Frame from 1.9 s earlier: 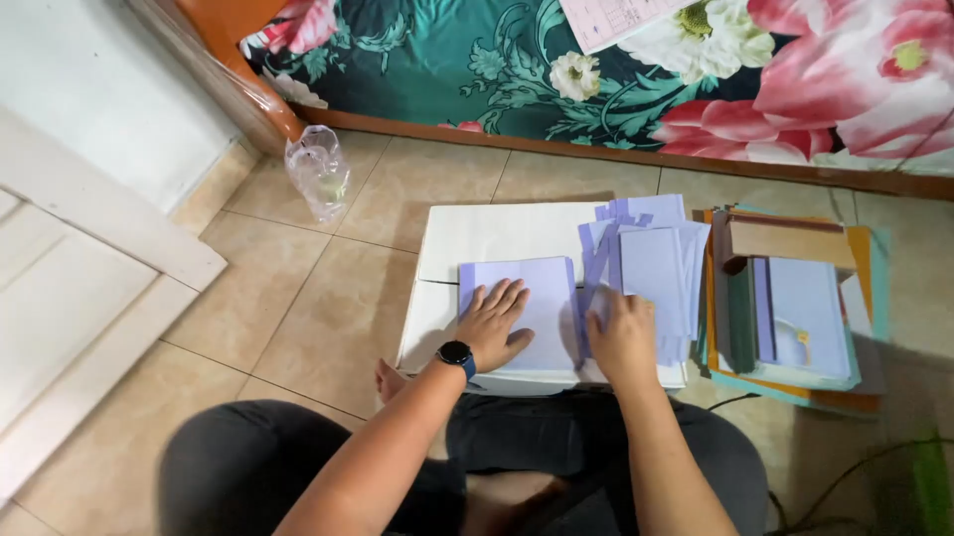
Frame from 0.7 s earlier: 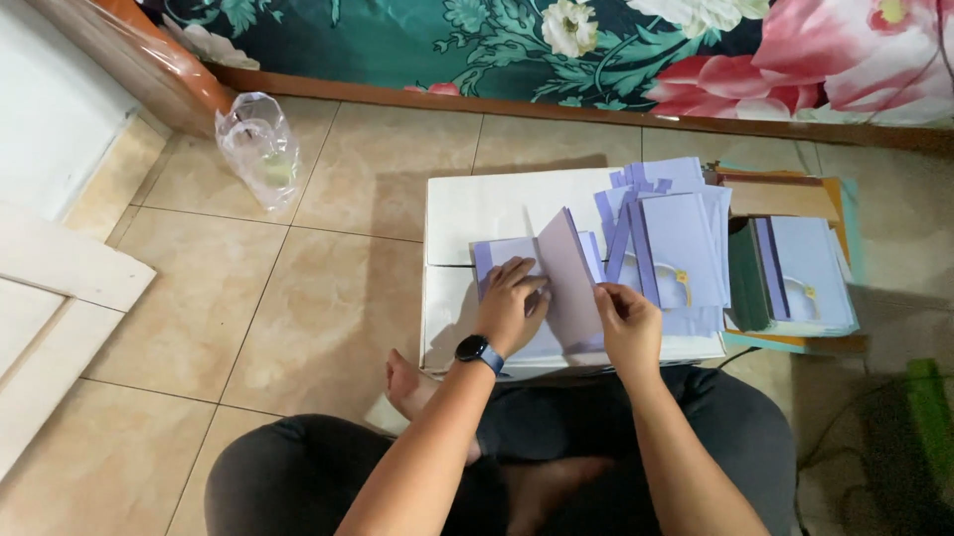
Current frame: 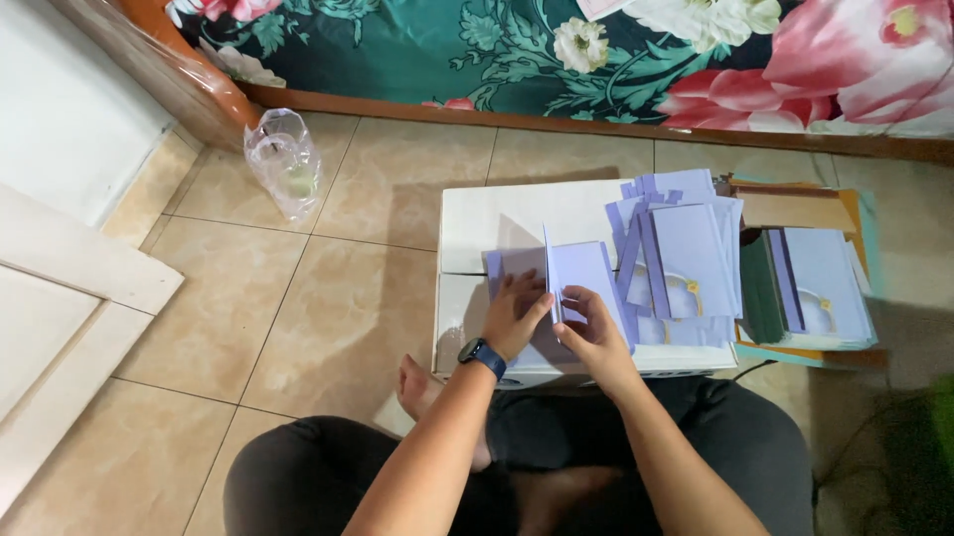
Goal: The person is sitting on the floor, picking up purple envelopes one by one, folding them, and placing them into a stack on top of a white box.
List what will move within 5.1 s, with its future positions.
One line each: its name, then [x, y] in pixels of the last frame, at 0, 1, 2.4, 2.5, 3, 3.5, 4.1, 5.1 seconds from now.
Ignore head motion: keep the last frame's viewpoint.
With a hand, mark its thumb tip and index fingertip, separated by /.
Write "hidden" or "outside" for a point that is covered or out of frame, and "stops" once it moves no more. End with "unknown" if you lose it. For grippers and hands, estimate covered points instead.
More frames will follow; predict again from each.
purple envelope: [537, 290] [532, 293] [519, 305] [519, 305] [509, 314] [693, 276] [683, 265] [683, 265]
purple envelope: [581, 290] [581, 290] [581, 290] [581, 290] [581, 290] [581, 290] [544, 301] [508, 302]
left hand: [555, 296]/[553, 304] [522, 307]/[506, 241] [530, 301]/[529, 270] [540, 306]/[537, 276] [536, 354]/[540, 336] [577, 332]/[569, 293] [563, 334]/[557, 294] [540, 313]/[533, 281]
right hand: [553, 329]/[568, 291] [580, 321]/[578, 301] [547, 330]/[574, 322] [550, 339]/[568, 331] [549, 335]/[546, 319] [719, 303]/[726, 286] [598, 318]/[614, 294] [561, 339]/[552, 317]

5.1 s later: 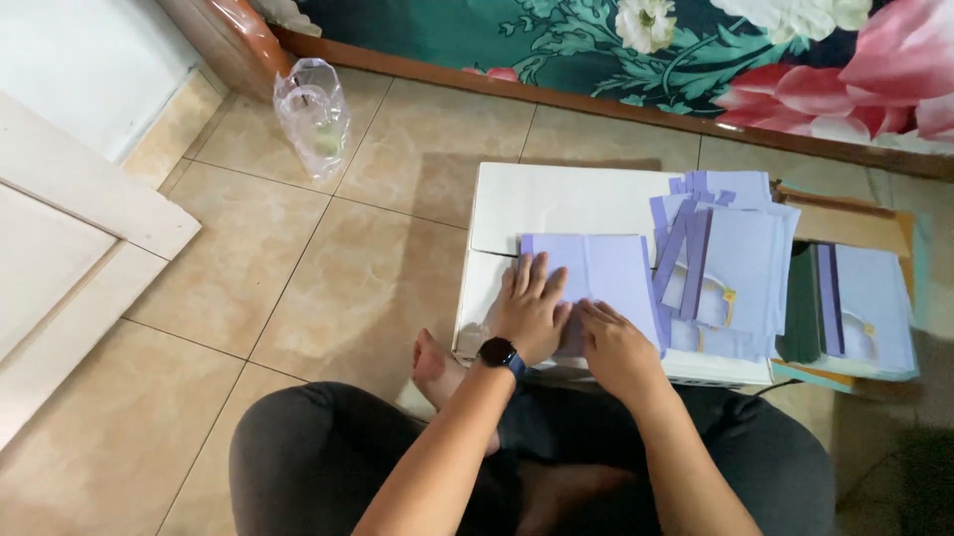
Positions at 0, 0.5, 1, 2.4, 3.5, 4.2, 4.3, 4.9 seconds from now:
purple envelope: [556, 293] [536, 295] [554, 302] [763, 276] hidden hidden hidden hidden
purple envelope: [613, 289] [613, 289] [613, 289] [613, 289] [555, 298] [543, 295] stops
left hand: [569, 305]/[563, 271] [555, 300]/[551, 263] [558, 303]/[555, 269] [607, 334]/[605, 298] [527, 269]/[504, 244] [553, 294]/[549, 260] [550, 295]/[546, 259] [528, 282]/[505, 251]
right hand: [586, 334]/[579, 310] [567, 281]/[573, 243] [576, 328]/[594, 299] [723, 292]/[766, 262] [570, 347]/[569, 328] [563, 287]/[578, 250] [565, 333]/[577, 291] [571, 312]/[586, 297]

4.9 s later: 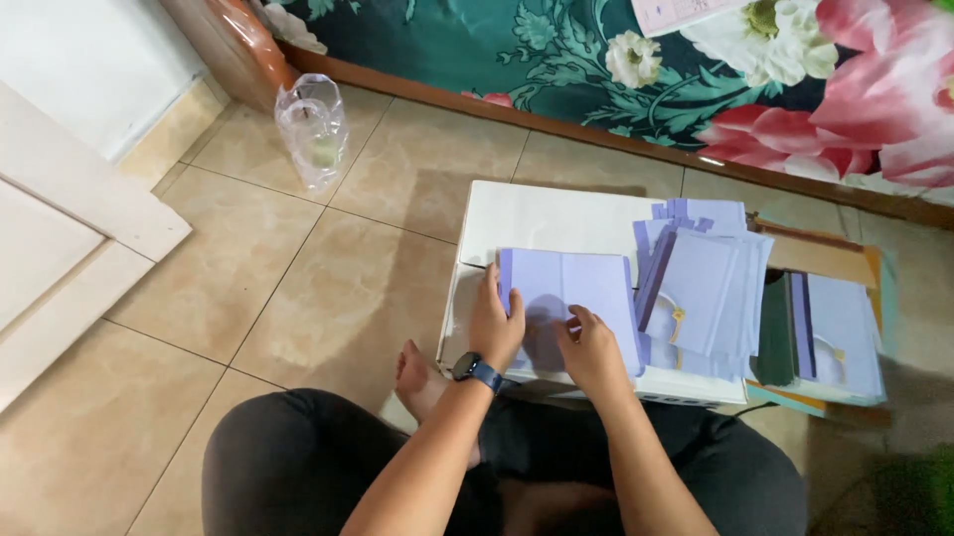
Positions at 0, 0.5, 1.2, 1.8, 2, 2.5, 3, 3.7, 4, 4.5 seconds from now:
purple envelope: [531, 307] [557, 302] [703, 302] [703, 302] [703, 302] [703, 302] [703, 302] [703, 302] [703, 302] hidden
purple envelope: [590, 304] [590, 304] [590, 304] [583, 302] [568, 301] [533, 302] [531, 309] [540, 306] [542, 301] [724, 299]
left hand: [516, 295]/[495, 264] [551, 290]/[526, 260] [583, 334]/[575, 300] [575, 309]/[573, 307] [548, 287]/[552, 282] [546, 314]/[548, 281] [540, 314]/[541, 281] [520, 302]/[505, 269] [528, 305]/[510, 286] [602, 339]/[593, 307]
right hand: [556, 326]/[571, 312] [590, 321]/[600, 301] [613, 328]/[638, 319] [619, 308]/[620, 302] [612, 300]/[567, 307] [567, 331]/[566, 295] [556, 331]/[565, 295] [563, 348]/[569, 334] [555, 353]/[564, 328] [744, 322]/[755, 310]

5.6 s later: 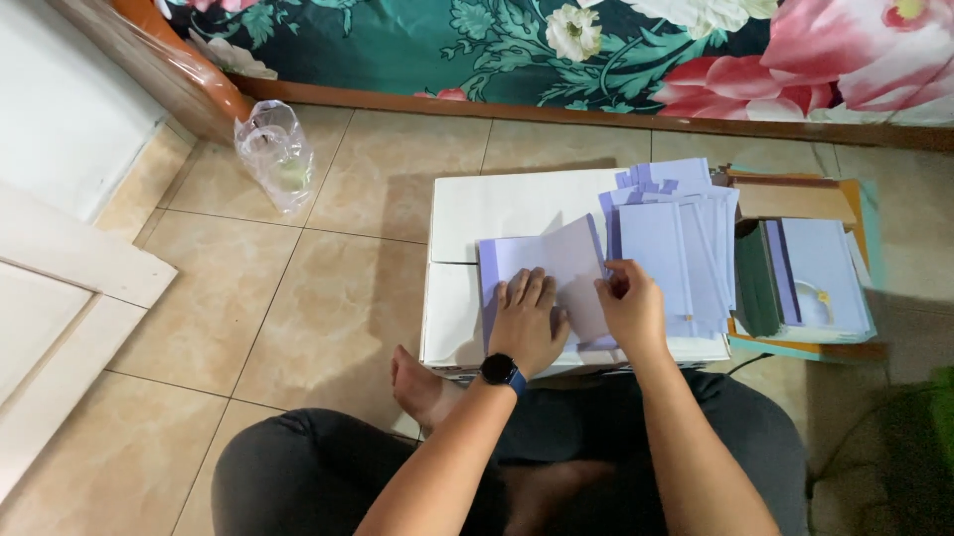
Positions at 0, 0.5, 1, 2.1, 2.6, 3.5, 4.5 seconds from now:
purple envelope: [549, 287] [550, 289] [541, 290] [525, 280] [515, 291] [515, 293] [506, 296]
left hand: [562, 313]/[551, 282] [561, 316]/[550, 284] [560, 322]/[549, 288] [511, 280]/[509, 299] [533, 284]/[532, 251] [538, 306]/[538, 265] [524, 295]/[520, 261]
right hand: [598, 288]/[607, 271] [599, 283]/[603, 271] [588, 297]/[590, 275] [557, 303]/[567, 276] [555, 321]/[550, 291] [551, 324]/[548, 300] [532, 285]/[535, 246]

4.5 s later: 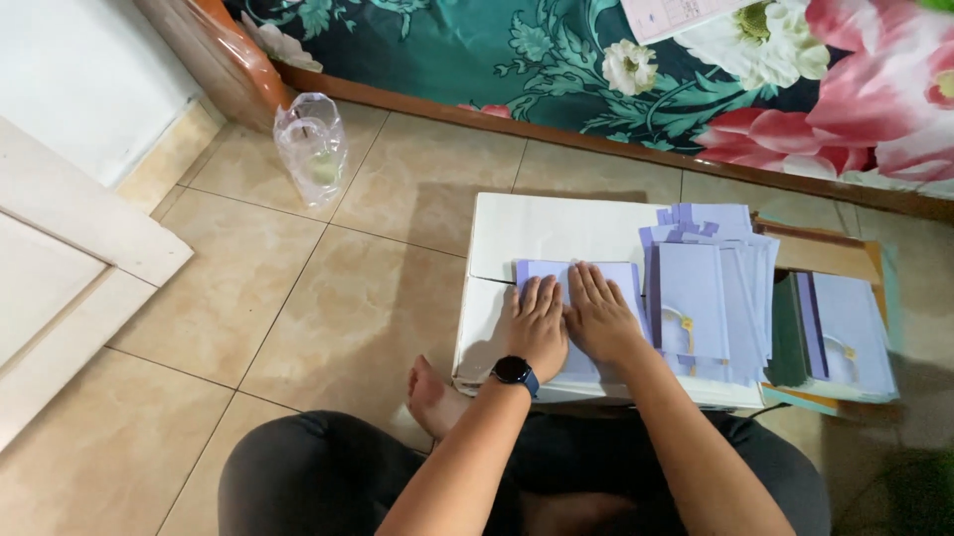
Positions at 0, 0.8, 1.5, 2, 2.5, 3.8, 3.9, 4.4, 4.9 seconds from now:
purple envelope: [543, 319] [538, 303] [706, 304] [700, 314] stops
purple envelope: [604, 314] [604, 314] [604, 314] [604, 314] [573, 316] [584, 317] [585, 318] [595, 316] [580, 312]
left hand: [562, 320]/[559, 286] [533, 313]/[510, 275] [617, 343]/[607, 305] [607, 353]/[596, 305] [589, 346]/[565, 300] [569, 333]/[533, 290] [542, 318]/[496, 285] [521, 314]/[517, 290] [509, 302]/[500, 292]
right hand: [570, 310]/[575, 272] [533, 376]/[545, 334] [745, 328]/[761, 308] [624, 347]/[642, 339] [604, 344]/[620, 318] [588, 342]/[599, 313] [587, 345]/[598, 312] [583, 345]/[597, 311] [611, 329]/[613, 314]

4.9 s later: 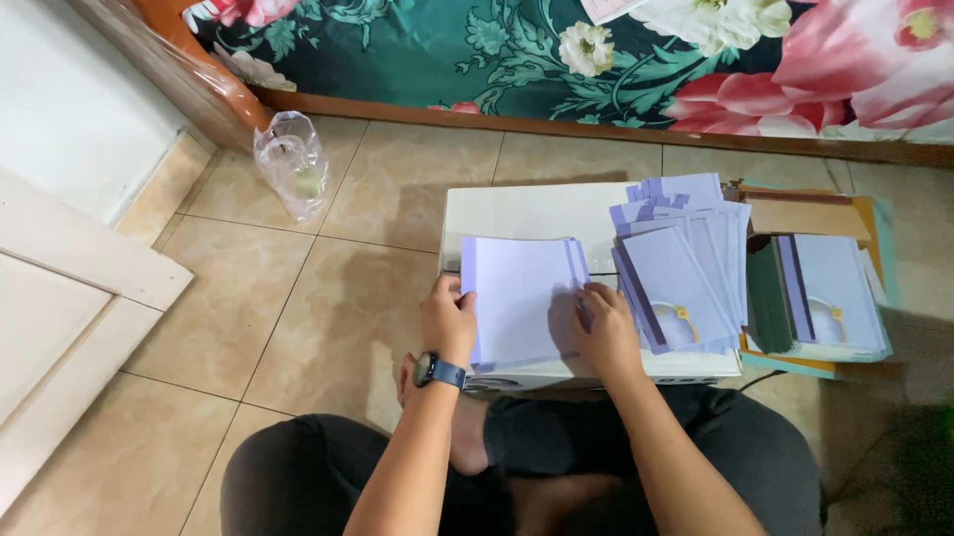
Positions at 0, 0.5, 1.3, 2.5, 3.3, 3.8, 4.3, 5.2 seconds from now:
purple envelope: [519, 301] [522, 298] [492, 314] [476, 307] [508, 312] [598, 301] [694, 277] [680, 277]
left hand: [472, 298]/[462, 289] [468, 298]/[458, 285] [506, 297]/[490, 264] [497, 305]/[490, 273] [548, 370]/[533, 327] [612, 352]/[618, 339] [580, 350]/[564, 304] [561, 325]/[549, 319]
right hand: [575, 313]/[575, 298] [573, 312]/[594, 276] [528, 350]/[523, 334] [515, 316]/[510, 278] [585, 357]/[566, 357] [615, 328]/[609, 281] [710, 295]/[745, 267] [611, 285]/[607, 276]

